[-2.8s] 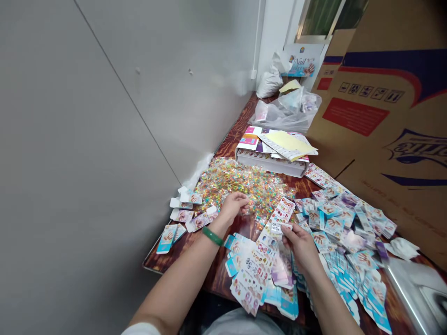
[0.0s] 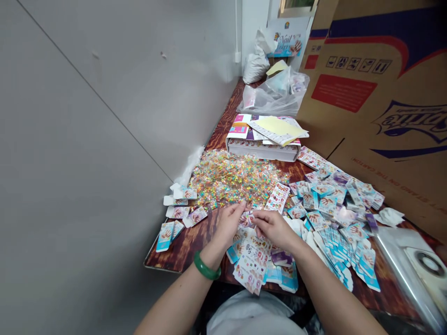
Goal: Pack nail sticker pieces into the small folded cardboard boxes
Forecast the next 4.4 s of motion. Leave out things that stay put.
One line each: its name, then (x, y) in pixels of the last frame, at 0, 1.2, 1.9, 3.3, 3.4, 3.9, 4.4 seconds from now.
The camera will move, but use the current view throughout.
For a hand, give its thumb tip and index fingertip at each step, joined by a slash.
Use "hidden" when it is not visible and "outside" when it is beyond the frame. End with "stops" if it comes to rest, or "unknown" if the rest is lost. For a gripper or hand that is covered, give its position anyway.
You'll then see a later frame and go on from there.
purple nail sticker box: (247, 220) (258, 213) (257, 212) (344, 212) (344, 216) stops
nail sticker sheet: (254, 256) (254, 256) (254, 256) (256, 253) (258, 248) (271, 238) (258, 216)
left hand: (246, 202)/(250, 210) (258, 211)/(259, 207) (260, 214)/(261, 211) (271, 227)/(265, 218) (268, 223)/(264, 220) (282, 217)/(279, 219) (259, 210)/(254, 217)
right hand: (251, 220)/(255, 229) (262, 212)/(260, 207) (260, 208)/(264, 211) (350, 204)/(354, 205) (354, 203)/(357, 204) (283, 224)/(281, 216) (271, 212)/(273, 199)

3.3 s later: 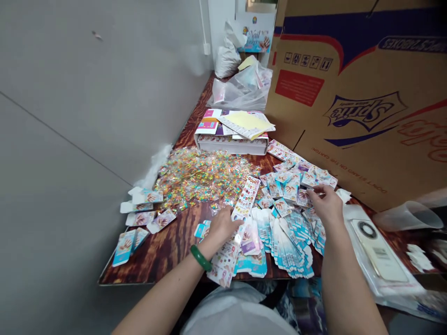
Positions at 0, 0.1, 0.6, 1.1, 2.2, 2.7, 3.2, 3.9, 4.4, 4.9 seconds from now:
purple nail sticker box: (161, 221) (161, 221) (161, 221) (161, 221) (161, 221) (161, 221) (161, 221) (161, 221) (147, 223) (196, 213)
nail sticker sheet: (228, 248) (229, 243) (234, 232) (221, 212) (212, 210) (227, 214) (229, 212) (215, 213) (224, 207) (210, 216)
small clear packet of colorful pieces: hidden hidden hidden hidden hidden hidden (180, 204) (215, 213) hidden hidden
left hand: (241, 221)/(236, 212) (238, 217)/(235, 214) (244, 209)/(242, 212) (222, 206)/(219, 213) (211, 204)/(214, 208) (208, 212)/(209, 214) (181, 210)/(188, 204) (211, 223)/(221, 214) (175, 212)/(170, 204) (189, 202)/(191, 206)
right hand: (308, 190)/(312, 190) (311, 189)/(314, 189) (245, 216)/(244, 209) (234, 206)/(235, 193) (212, 209)/(217, 211) (228, 210)/(231, 213) (229, 212)/(232, 213) (215, 206)/(215, 209) (225, 207)/(228, 204) (212, 214)/(216, 210)

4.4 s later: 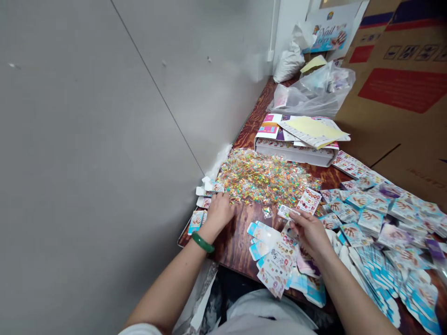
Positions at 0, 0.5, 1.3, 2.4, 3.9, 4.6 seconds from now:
purple nail sticker box: (212, 207) (254, 211) (269, 216) (279, 221) (284, 221) (378, 209)
nail sticker sheet: (287, 213) (276, 218) (283, 214) hidden hidden hidden
left hand: (235, 204)/(232, 196) (254, 199)/(254, 203) (269, 207)/(270, 207) (283, 216)/(283, 215) (286, 209)/(285, 209) (300, 237)/(290, 220)
right hand: (288, 213)/(288, 211) (281, 217)/(280, 214) (280, 213)/(289, 213) (288, 215)/(287, 222) (292, 212)/(288, 209) (400, 208)/(398, 202)

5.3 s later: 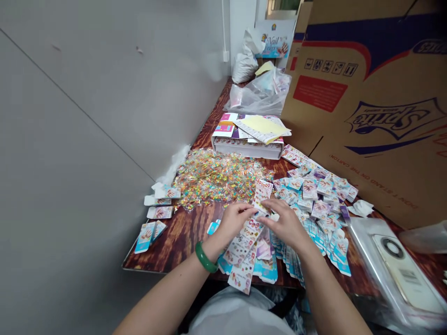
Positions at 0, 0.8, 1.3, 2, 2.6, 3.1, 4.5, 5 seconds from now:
blue nail sticker box: (168, 193) (168, 193) (168, 193) (168, 193) (168, 193) (168, 193) (226, 214) (226, 213)
nail sticker sheet: (248, 233) (238, 204) (228, 207) (241, 211) (229, 220) (230, 222) (237, 208) (238, 207)
small clear packet of colorful pieces: hidden hidden hidden (191, 208) (227, 223) hidden hidden hidden
left hand: (257, 210)/(257, 212) (234, 201)/(234, 195) (228, 202)/(228, 206) (190, 212)/(194, 210) (217, 234)/(228, 232) (192, 206)/(200, 196) (223, 203)/(225, 205) (222, 205)/(222, 206)
right hand: (261, 215)/(259, 205) (242, 205)/(237, 205) (229, 201)/(231, 205) (241, 210)/(246, 213) (224, 220)/(227, 221) (229, 222)/(230, 223) (238, 211)/(235, 211) (241, 209)/(237, 213)

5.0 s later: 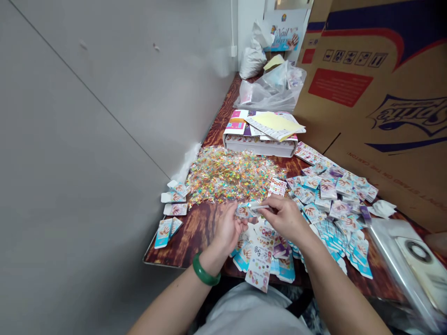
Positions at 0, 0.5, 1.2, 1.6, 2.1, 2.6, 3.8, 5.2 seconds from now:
blue nail sticker box: (243, 211) (247, 213) (245, 207) (244, 209) (249, 212) (252, 210) (268, 207) hidden
nail sticker sheet: (261, 261) (261, 261) (261, 261) (261, 261) (261, 261) (261, 261) (261, 261) (267, 223)
left hand: (240, 203)/(240, 204) (245, 205)/(246, 205) (242, 200)/(241, 201) (240, 202)/(241, 202) (247, 204)/(251, 203) (253, 206)/(255, 203) (255, 207)/(255, 201) (285, 207)/(278, 207)
right hand: (260, 208)/(257, 212) (255, 206)/(251, 200) (254, 205)/(257, 198) (255, 206)/(252, 207) (256, 207)/(259, 216) (256, 206)/(254, 200) (275, 199)/(269, 195) (281, 212)/(277, 210)

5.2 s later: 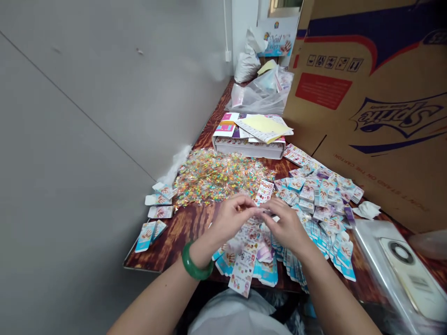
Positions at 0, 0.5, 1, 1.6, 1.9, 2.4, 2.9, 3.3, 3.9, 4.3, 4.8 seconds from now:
blue nail sticker box: (165, 191) (165, 191) (165, 191) (165, 191) (165, 191) (165, 191) (165, 191) (165, 191) (164, 189) (170, 185) (228, 217)
nail sticker sheet: (250, 226) (239, 210) (238, 210) (235, 219) (248, 214) (246, 214) (240, 210) (240, 212) (240, 223) (241, 223) (244, 201)
small clear packet of colorful pieces: hidden hidden hidden hidden hidden (199, 204) (219, 209) (232, 219) hidden hidden hidden
left hand: (261, 209)/(256, 210) (239, 209)/(239, 212) (228, 212)/(227, 217) (230, 215)/(232, 215) (193, 207)/(191, 202) (199, 213)/(203, 208) (217, 211)/(218, 204) (228, 220)/(233, 212) (177, 189)/(165, 189) (174, 191)/(165, 181) (226, 217)/(232, 208)
right hand: (259, 214)/(255, 212) (241, 212)/(240, 198) (233, 199)/(236, 208) (228, 218)/(229, 217) (241, 214)/(246, 218) (239, 214)/(244, 217) (236, 208)/(238, 206) (229, 214)/(229, 215) (230, 224)/(234, 226) (231, 223)/(235, 225) (237, 199)/(241, 197)

